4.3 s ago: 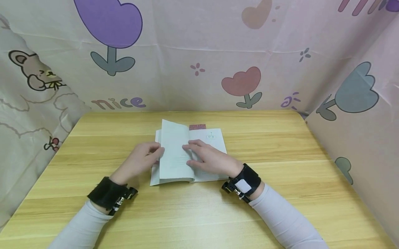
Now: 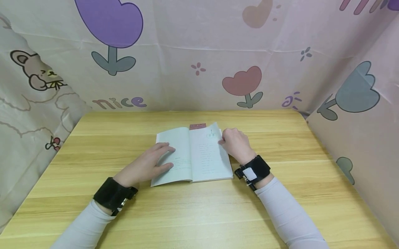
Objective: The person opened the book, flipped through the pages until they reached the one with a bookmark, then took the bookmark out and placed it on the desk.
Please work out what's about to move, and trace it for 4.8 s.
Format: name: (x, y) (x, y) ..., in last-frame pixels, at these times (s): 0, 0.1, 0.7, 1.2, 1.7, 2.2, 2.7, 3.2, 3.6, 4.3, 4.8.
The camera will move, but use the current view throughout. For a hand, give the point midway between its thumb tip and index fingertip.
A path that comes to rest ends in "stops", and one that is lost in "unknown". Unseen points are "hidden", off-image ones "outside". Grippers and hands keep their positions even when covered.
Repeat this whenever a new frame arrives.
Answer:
left hand: (168, 159) (168, 159) (168, 159) (168, 160) (164, 155) (161, 153) (162, 150) (159, 155) (156, 149) (166, 151) (165, 152)
right hand: (218, 143) (218, 142) (218, 143) (212, 133) (195, 136) (186, 144) (180, 154) (181, 158) (179, 162) (178, 161) (201, 147)

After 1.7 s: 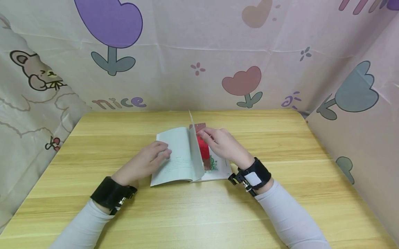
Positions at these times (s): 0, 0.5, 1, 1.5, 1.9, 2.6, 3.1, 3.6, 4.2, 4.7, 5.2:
left hand: (164, 155) (160, 153) (162, 150) (158, 155) (155, 149) (166, 151) (164, 152) (162, 151) (160, 151) (159, 150) (157, 149)
right hand: (195, 136) (186, 143) (179, 154) (181, 158) (179, 162) (178, 161) (201, 147) (203, 150) (202, 151) (204, 150) (213, 144)

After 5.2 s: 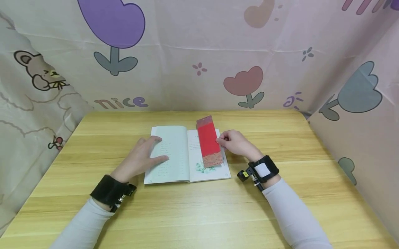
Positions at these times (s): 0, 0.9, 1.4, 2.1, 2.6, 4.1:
paperback book with green cover: (187, 155) (184, 154) (183, 154) (183, 154) (183, 153) (199, 155)
red bookmark with patterned ends: (209, 141) (238, 139) (242, 145) stops
left hand: (159, 149) (155, 148) (155, 148) (152, 147) (147, 146) (207, 152)
right hand: (215, 144) (244, 143) (249, 150) (227, 154) (215, 162) (213, 157)

